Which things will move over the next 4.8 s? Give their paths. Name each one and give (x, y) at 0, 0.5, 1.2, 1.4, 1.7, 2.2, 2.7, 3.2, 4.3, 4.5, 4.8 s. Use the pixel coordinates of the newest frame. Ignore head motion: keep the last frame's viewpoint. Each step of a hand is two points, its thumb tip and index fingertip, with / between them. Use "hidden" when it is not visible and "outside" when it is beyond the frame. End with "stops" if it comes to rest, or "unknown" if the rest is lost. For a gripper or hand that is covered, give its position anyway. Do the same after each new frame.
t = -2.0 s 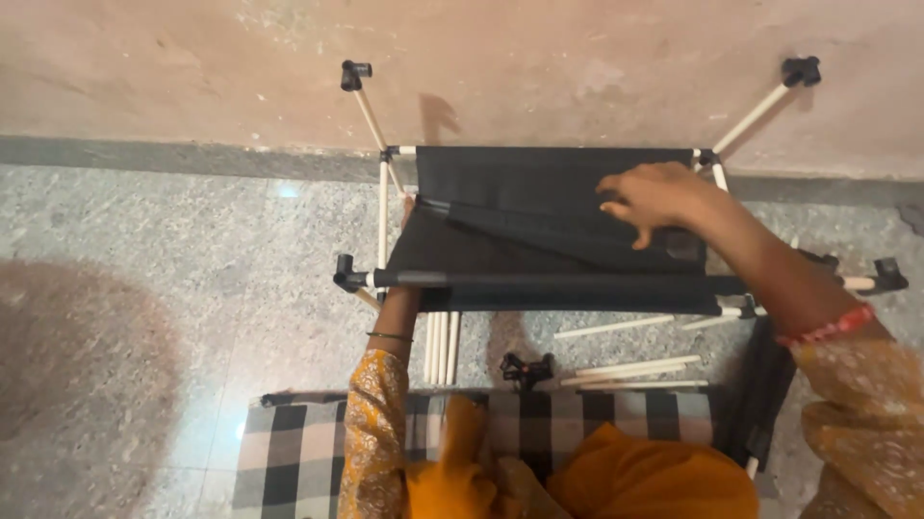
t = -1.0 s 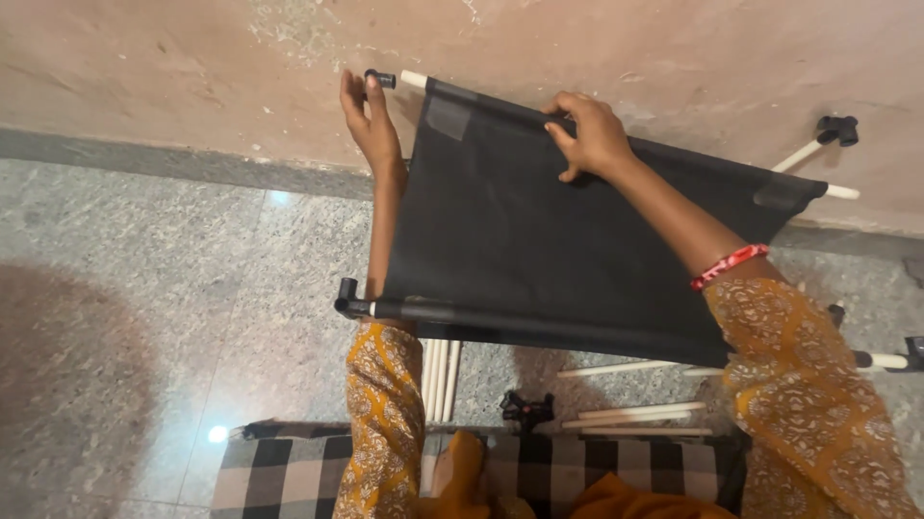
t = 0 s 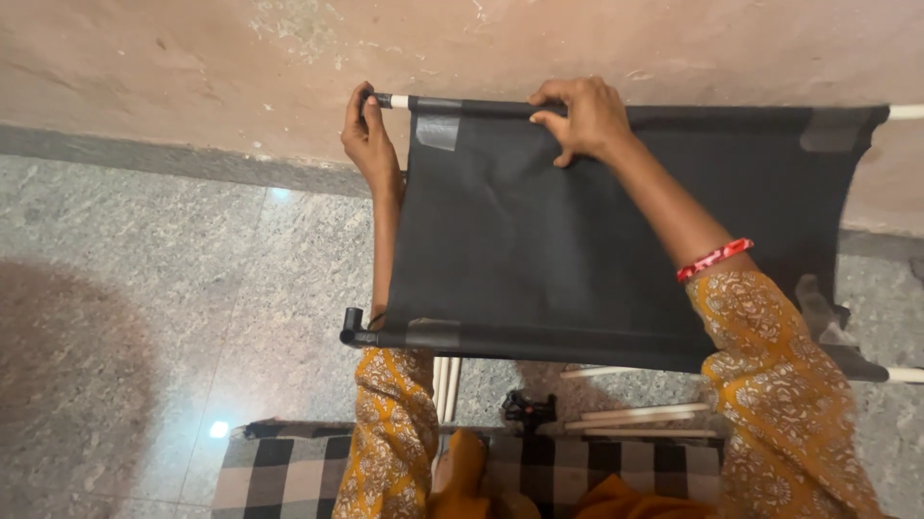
black fabric shelf rack with white tubes: (614, 235) (606, 238) (587, 244) (583, 247) (580, 244) (568, 248) (563, 244) (555, 248) (561, 257) (560, 252) (571, 239)
left hand: (372, 97)/(366, 84) (372, 104)/(364, 89) (385, 175)/(368, 159) (483, 353)/(467, 328) (633, 434)/(648, 410) (740, 143)/(775, 124) (730, 140)/(765, 119) (744, 147)/(735, 139) (764, 152)/(758, 146) (764, 153)/(759, 143) (737, 121)/(747, 64)
right hand: (534, 120)/(536, 100) (521, 126)/(525, 107) (884, 167)/(895, 140) (869, 188)/(894, 141) (867, 193)/(910, 135) (871, 196)/(921, 141) (876, 187)/(904, 148) (840, 196)/(881, 150) (873, 170)/(886, 142) (880, 167)/(891, 141) (879, 167)/(898, 138)

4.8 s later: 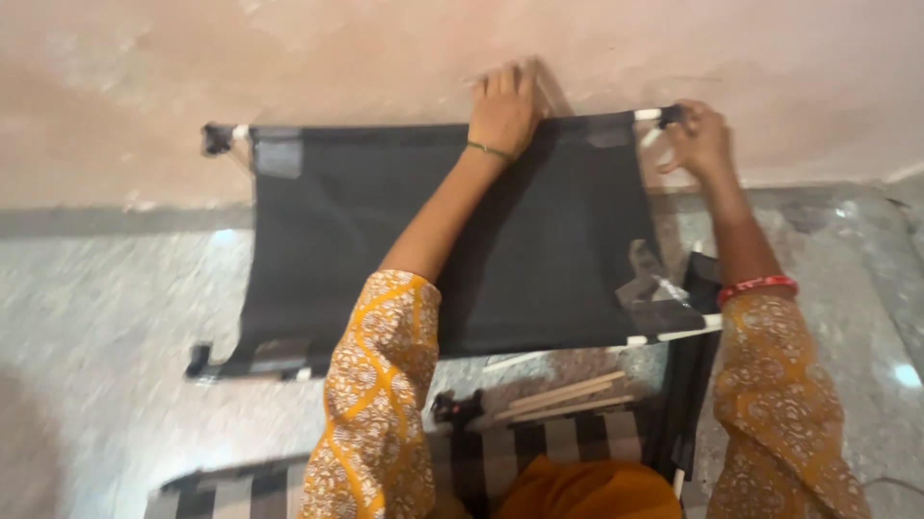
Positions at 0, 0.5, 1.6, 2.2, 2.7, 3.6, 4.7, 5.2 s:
black fabric shelf rack with white tubes: (450, 238) (471, 233) (468, 231) (457, 238) (454, 242) (434, 239) (439, 244) (441, 242)
left hand: (537, 107)/(526, 59) (229, 113)/(210, 115) (249, 108)/(249, 118) (271, 115)/(256, 104) (297, 132)/(275, 134) (221, 284)/(176, 253) (299, 337)/(295, 331) (300, 331)/(297, 334)
right hand: (671, 128)/(679, 103) (671, 140)/(674, 122) (669, 127)/(670, 111) (666, 139)/(670, 110) (673, 139)/(674, 129) (723, 280)/(722, 255) (658, 325)/(644, 300) (650, 351)/(645, 314)

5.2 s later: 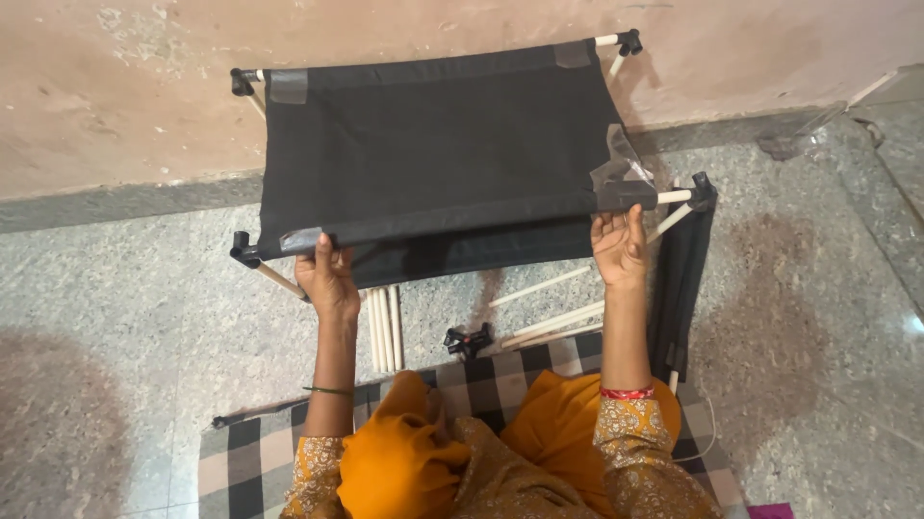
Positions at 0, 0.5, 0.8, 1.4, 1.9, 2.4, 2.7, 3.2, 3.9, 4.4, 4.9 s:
black fabric shelf rack with white tubes: (440, 148) (440, 143) (441, 144) (445, 145) (442, 143) (439, 153) (442, 140) (451, 142) (432, 145) (415, 151) (434, 153)
left hand: (324, 237)/(321, 242) (406, 249)/(389, 225) (390, 243)/(371, 212) (382, 242)/(374, 225) (385, 239)/(372, 223) (381, 240)/(371, 222) (383, 238)/(373, 216) (378, 245)/(377, 212) (363, 234)/(368, 213) (357, 225)/(355, 208) (371, 238)/(363, 219)
right hand: (636, 233)/(630, 204) (589, 224)/(601, 208) (566, 217)/(570, 190) (579, 223)/(575, 202) (576, 226)/(576, 204) (576, 225)/(574, 200) (576, 221)/(572, 195) (582, 215)/(573, 196) (574, 206)/(568, 200) (558, 208)/(556, 193) (539, 284)/(534, 277)

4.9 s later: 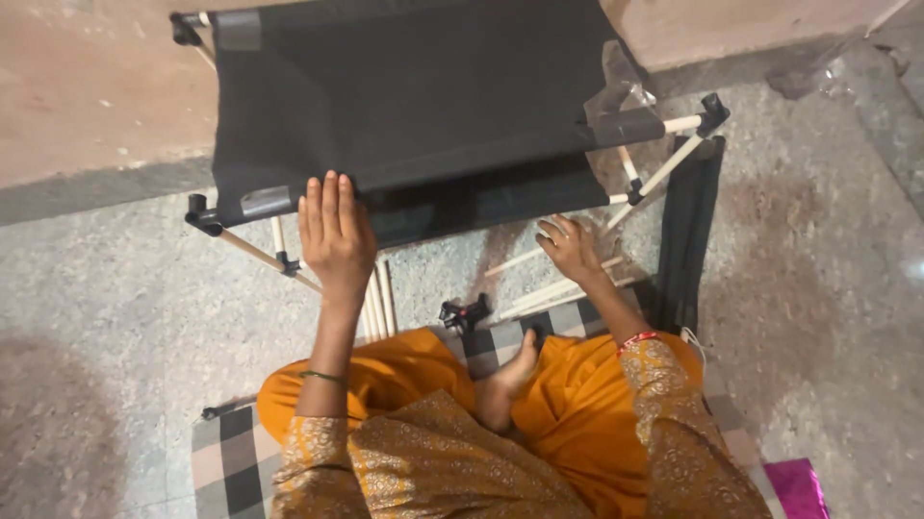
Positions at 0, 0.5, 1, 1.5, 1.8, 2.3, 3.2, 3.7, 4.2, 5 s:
black fabric shelf rack with white tubes: (416, 95) (408, 87) (399, 84) (399, 91) stops
white plastic rod: (527, 257) (527, 257) (526, 247) (565, 230) (814, 45) (656, 24) (651, 14) (642, 16) (650, 20) (660, 17)
left hand: (352, 202)/(341, 179) (403, 202)/(376, 164) (462, 166)/(461, 140) (463, 157)/(463, 140) (466, 162)/(465, 143) (462, 163)/(462, 144) (462, 162)/(464, 144) (463, 160)/(462, 145) (668, 147)/(665, 114) (655, 134)/(659, 127)
right hand: (543, 243)/(537, 236) (547, 259)/(541, 250) (545, 253)/(539, 236) (586, 240)/(590, 225) (743, 117)/(773, 94) (677, 74)/(680, 46) (669, 60)/(673, 35) (658, 59)/(663, 49) (667, 70)/(661, 46) (671, 61)/(671, 36)

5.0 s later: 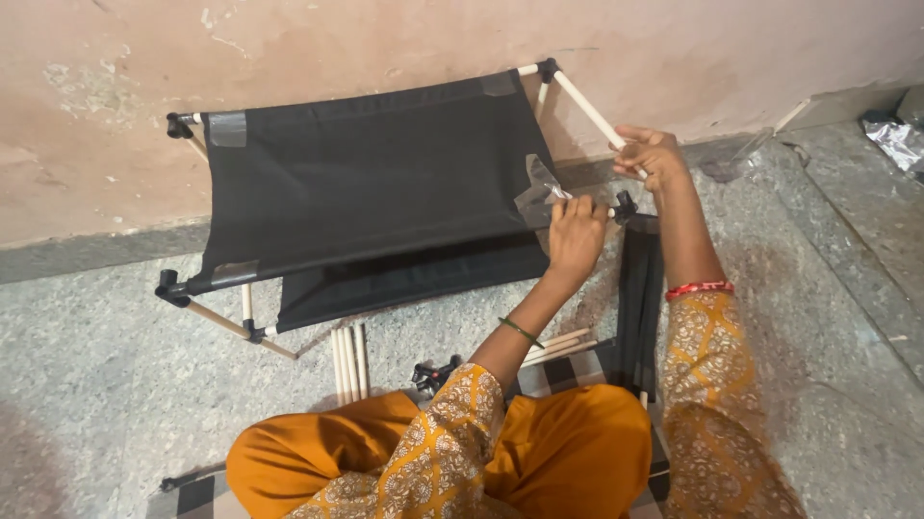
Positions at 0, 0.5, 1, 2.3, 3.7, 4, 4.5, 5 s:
black fabric shelf rack with white tubes: (372, 180) (377, 179) (374, 183) (363, 173) (398, 171) (397, 165) (388, 171) (382, 173)
white plastic rod: (599, 123) (590, 134) (585, 137) (580, 122) (569, 129) stops
white plastic rod: (552, 343) (552, 343) (552, 343) (552, 343) (449, 349) (275, 262) (195, 204) (192, 196)
left hand: (600, 216)/(602, 210) (598, 219)/(602, 211) (600, 218)/(601, 213) (568, 233)/(564, 190) (215, 280)/(234, 273) (229, 279)/(242, 291) (226, 282)/(243, 289) (221, 283)/(238, 292)
right hand: (611, 156)/(610, 137) (601, 165)/(596, 146) (603, 150)/(599, 148) (610, 173)/(605, 165) (484, 351)/(471, 340) (393, 297)/(384, 269) (241, 205)/(234, 178) (238, 205)/(230, 170)

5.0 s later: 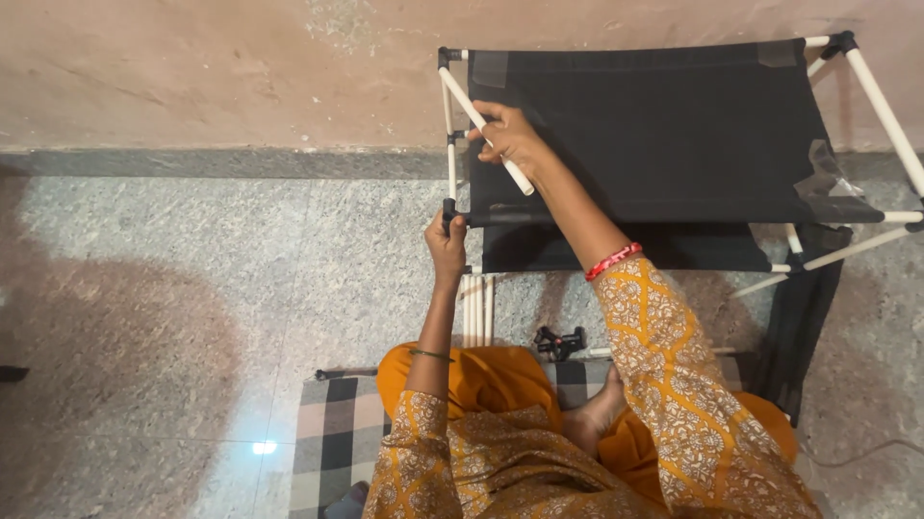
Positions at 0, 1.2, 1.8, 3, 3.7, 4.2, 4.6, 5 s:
black fabric shelf rack with white tubes: (647, 137) (648, 134) (642, 136) (652, 135) (653, 141) (643, 147) (640, 160) (646, 157)
white plastic rod: (886, 123) (886, 123) (886, 123) (886, 123) (886, 123) (886, 123) (915, 147) outside
white plastic rod: (487, 131) (440, 129) (443, 136) (448, 126) (449, 131) (454, 135) (441, 145) (447, 138)
left hand: (460, 216)/(463, 226) (455, 218)/(461, 230) (437, 215)/(453, 237) (437, 215)/(453, 234) (439, 211)/(456, 234) (445, 213)/(460, 222) (437, 216)/(452, 217) (457, 212)/(438, 184)
right hand: (482, 143)/(476, 106) (433, 122)/(444, 101) (423, 151)/(434, 139) (415, 157)/(438, 128) (418, 168)/(443, 138) (902, 203)/outside outside outside

